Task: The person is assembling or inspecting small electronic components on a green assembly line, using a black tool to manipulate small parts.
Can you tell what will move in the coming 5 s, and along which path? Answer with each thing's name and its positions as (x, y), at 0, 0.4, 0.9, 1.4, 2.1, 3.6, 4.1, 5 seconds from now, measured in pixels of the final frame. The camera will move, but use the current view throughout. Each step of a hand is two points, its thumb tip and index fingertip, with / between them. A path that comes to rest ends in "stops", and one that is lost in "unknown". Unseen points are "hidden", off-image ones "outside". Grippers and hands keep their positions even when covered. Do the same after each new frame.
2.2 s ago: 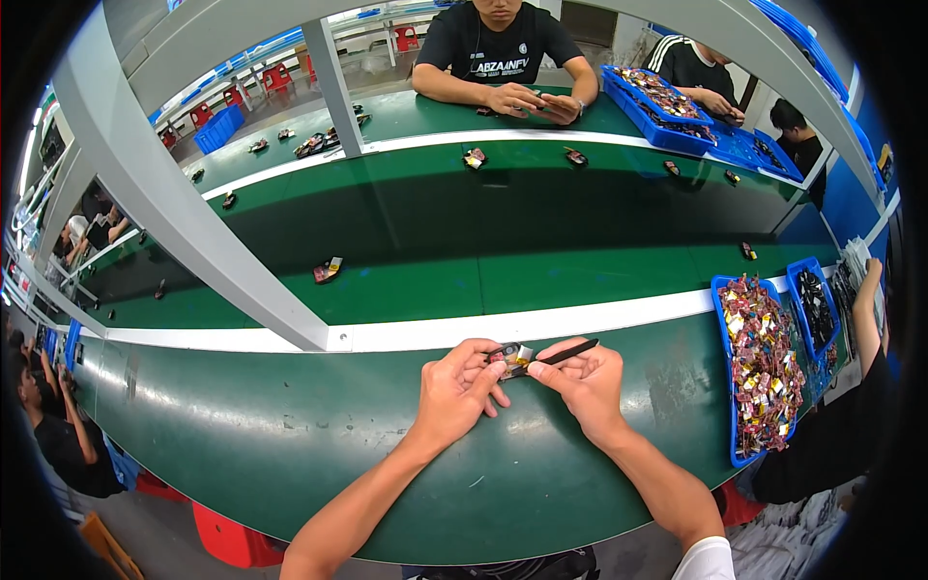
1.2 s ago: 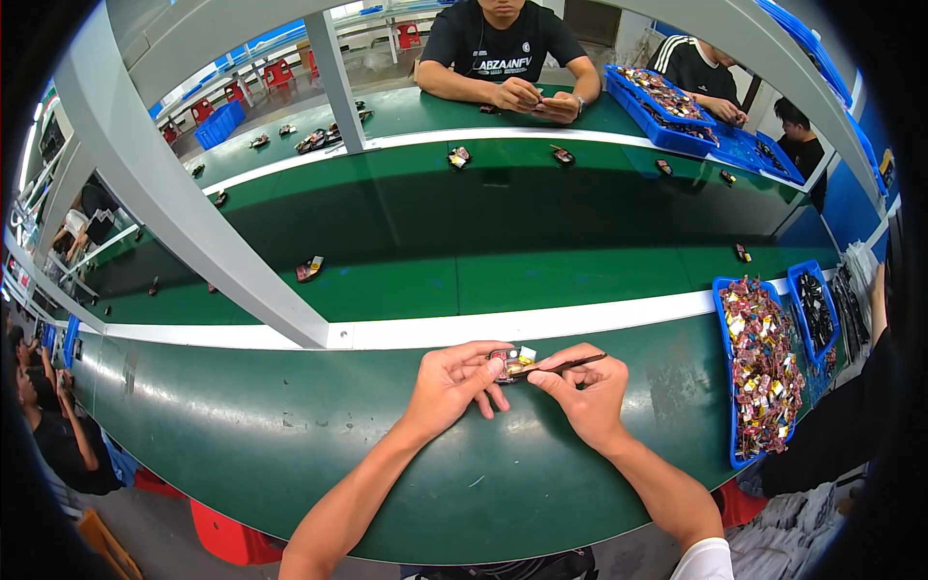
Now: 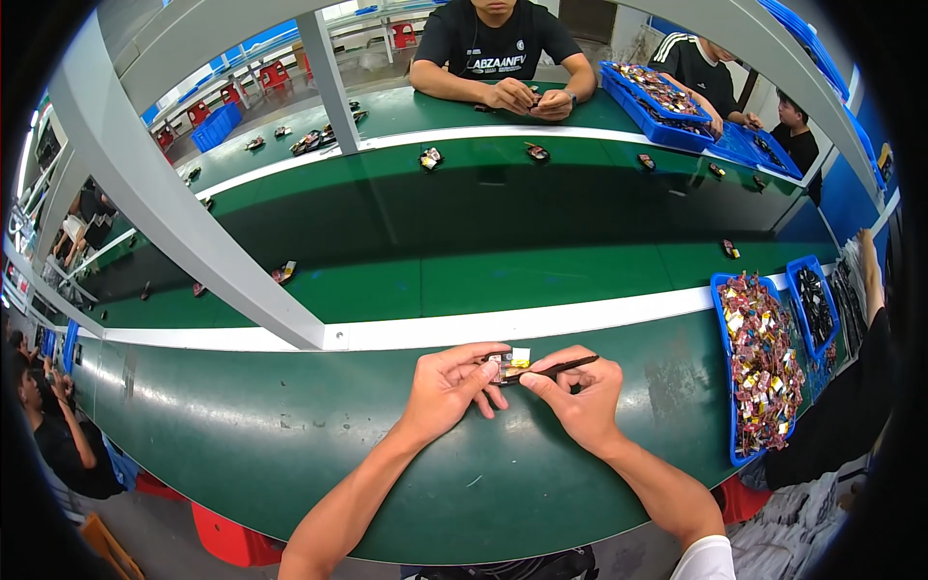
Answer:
black tweezers: (557, 368) (550, 378) (546, 394) (540, 403) (534, 402) (561, 363) stops
small black electronic module with silver-yellow battery: (510, 364) (509, 366) (515, 366) (515, 370) (508, 377) (327, 299) stops
left hand: (495, 364)/(508, 349) (492, 364)/(506, 346) (497, 362)/(509, 349) (499, 362)/(508, 355) (497, 360)/(503, 357) (505, 388)/(516, 368) (510, 386)/(515, 367) (513, 385)/(515, 367)
right hand: (529, 376)/(536, 367) (524, 381)/(533, 377) (527, 388)/(528, 390) (524, 395)/(519, 398) (520, 394)/(518, 395) (537, 372)/(548, 362) (535, 376)/(544, 366) (533, 375)/(542, 368)

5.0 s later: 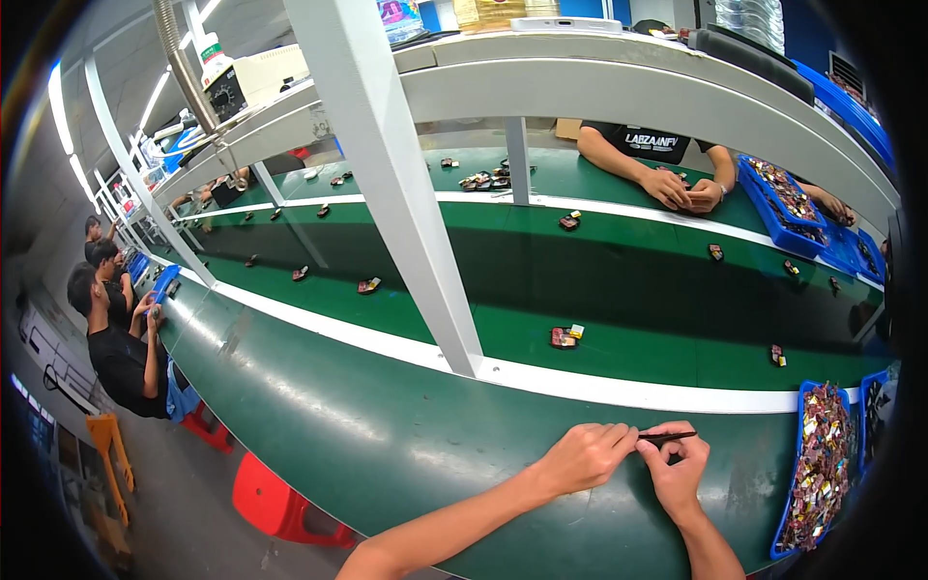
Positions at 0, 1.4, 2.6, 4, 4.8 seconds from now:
left hand: (622, 447)/(629, 431) (618, 447)/(617, 439) (606, 410)/(603, 418) (602, 412)/(600, 429) (676, 342)/(679, 336)

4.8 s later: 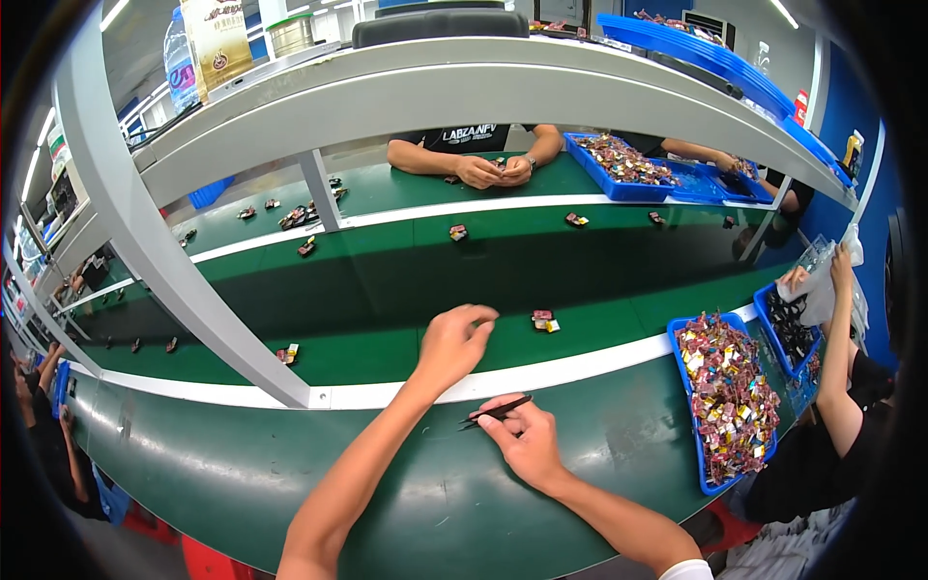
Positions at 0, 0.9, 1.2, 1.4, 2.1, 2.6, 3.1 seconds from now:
small black electronic module with silver-yellow battery: (544, 320) (480, 355) (437, 396) (440, 404) (452, 410) (453, 412) (459, 414)
left hand: (490, 326)/(494, 318) (465, 352)/(464, 350) (431, 396)/(431, 388) (435, 404)/(437, 395) (451, 410)/(451, 404) (446, 414)/(448, 406) (454, 418)/(451, 407)

